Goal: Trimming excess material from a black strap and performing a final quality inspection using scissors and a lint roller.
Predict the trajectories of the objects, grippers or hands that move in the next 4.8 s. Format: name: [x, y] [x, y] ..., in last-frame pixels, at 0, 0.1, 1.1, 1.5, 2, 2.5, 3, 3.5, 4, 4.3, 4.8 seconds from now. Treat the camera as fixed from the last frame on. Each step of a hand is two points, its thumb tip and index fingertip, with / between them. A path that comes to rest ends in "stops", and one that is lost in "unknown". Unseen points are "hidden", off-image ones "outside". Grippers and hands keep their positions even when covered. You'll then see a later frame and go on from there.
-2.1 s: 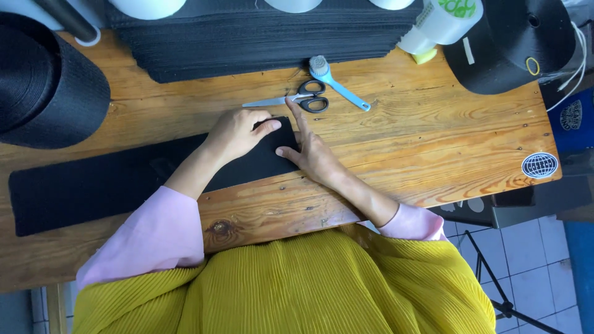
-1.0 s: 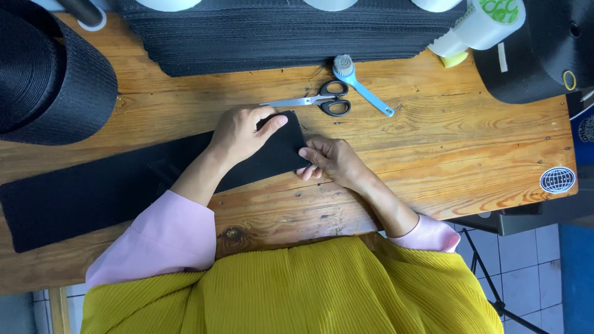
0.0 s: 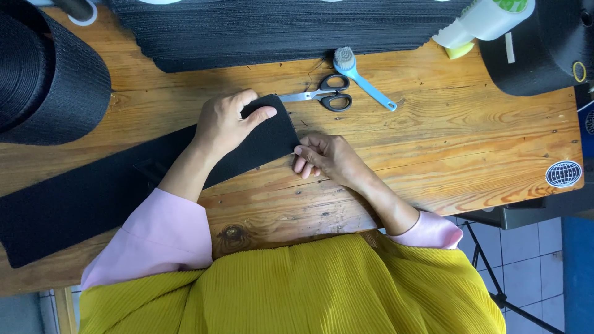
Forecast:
black-handled scissors: [314, 95] [314, 95] [314, 95] [314, 95] [314, 95] [314, 95] [314, 95] [315, 95] [321, 99] [334, 89] [316, 146]
right hand: [296, 152]/[294, 153] [296, 152]/[294, 153] [300, 148]/[298, 154] [301, 148]/[297, 149] [301, 149]/[298, 151] [305, 145]/[303, 152] [319, 132]/[317, 128] [342, 110]/[336, 84] [338, 119]/[346, 105] [340, 120]/[343, 110] [312, 173]/[317, 172]

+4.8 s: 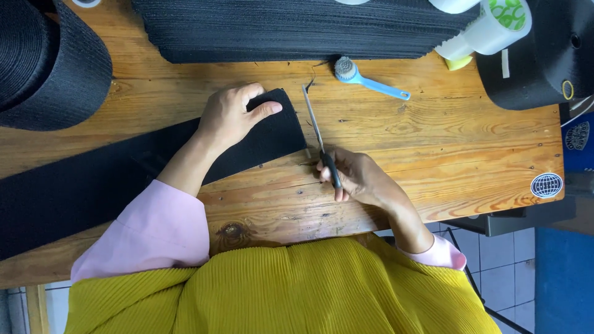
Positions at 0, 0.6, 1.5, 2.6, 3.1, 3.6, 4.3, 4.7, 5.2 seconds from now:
black-handled scissors: [321, 147] [317, 158] [312, 153] [316, 152] [311, 150] stops
right hand: [318, 173]/[321, 173] [320, 189]/[325, 185] [309, 183]/[319, 176] [315, 182]/[323, 176] [310, 185]/[319, 173] [305, 184]/[319, 172] [308, 180]/[322, 172] [310, 178]/[325, 172] [312, 175]/[325, 168]

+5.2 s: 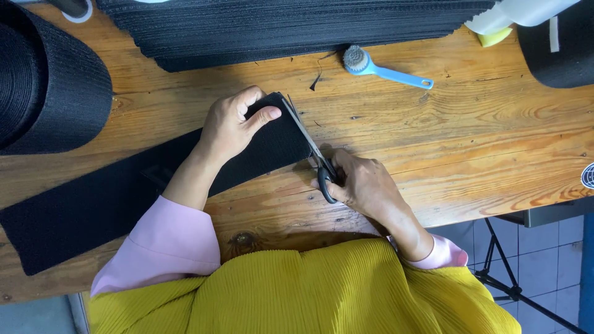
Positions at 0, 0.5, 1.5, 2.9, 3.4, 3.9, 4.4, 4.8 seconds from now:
black-handled scissors: [316, 152] [314, 151] [333, 116] [315, 107] [314, 105] [324, 102] [330, 89] [325, 86]
left hand: [278, 109]/[262, 114] [279, 109]/[263, 114] [281, 111]/[263, 115] [285, 115]/[275, 105] [283, 111]/[275, 108] [282, 109]/[272, 101] stops
right hand: [322, 182]/[336, 172] [321, 179]/[336, 171] [340, 143]/[340, 135] [336, 132]/[345, 116] [337, 132]/[343, 115] [335, 127]/[346, 112] [348, 115]/[356, 99] [347, 116]/[360, 91]

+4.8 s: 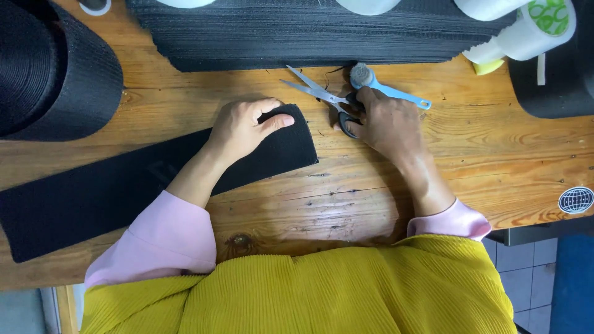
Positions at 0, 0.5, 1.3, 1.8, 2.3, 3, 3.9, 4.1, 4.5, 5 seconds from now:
black-handled scissors: [330, 98] [340, 143] [318, 151] [316, 155] [329, 112] [325, 98] [316, 96] [314, 94] [322, 105] [326, 120]
right hand: [349, 128]/[363, 106] [323, 165]/[329, 138] [319, 168]/[324, 142] [313, 175]/[320, 146] [332, 138]/[340, 112] [304, 116]/[311, 93] [300, 117]/[304, 94] [302, 118]/[306, 95] [324, 139]/[334, 112] [344, 145]/[351, 132]

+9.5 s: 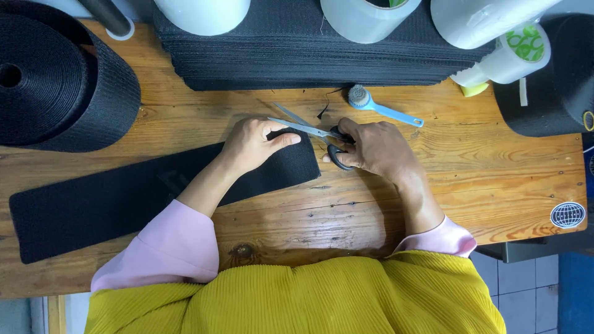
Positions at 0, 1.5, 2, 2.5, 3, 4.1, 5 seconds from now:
long black strap: [166, 189] [167, 188] [168, 190] [168, 193] [171, 191] [243, 198] [240, 201]
black-handled scissors: [322, 134] [351, 116] [347, 128] [340, 150] [322, 141] [284, 128] [323, 140]
left hand: [301, 134]/[289, 129] [299, 133]/[290, 134] [298, 131]/[289, 131] [297, 133]/[289, 132] [298, 129]/[289, 126] [276, 122]/[271, 115] [267, 117]/[266, 113]
right hand: [340, 155]/[349, 144] [363, 138]/[373, 122] [339, 154]/[346, 150] [315, 167]/[330, 153] [312, 161]/[326, 151] [309, 140]/[308, 111] [312, 166]/[330, 157]

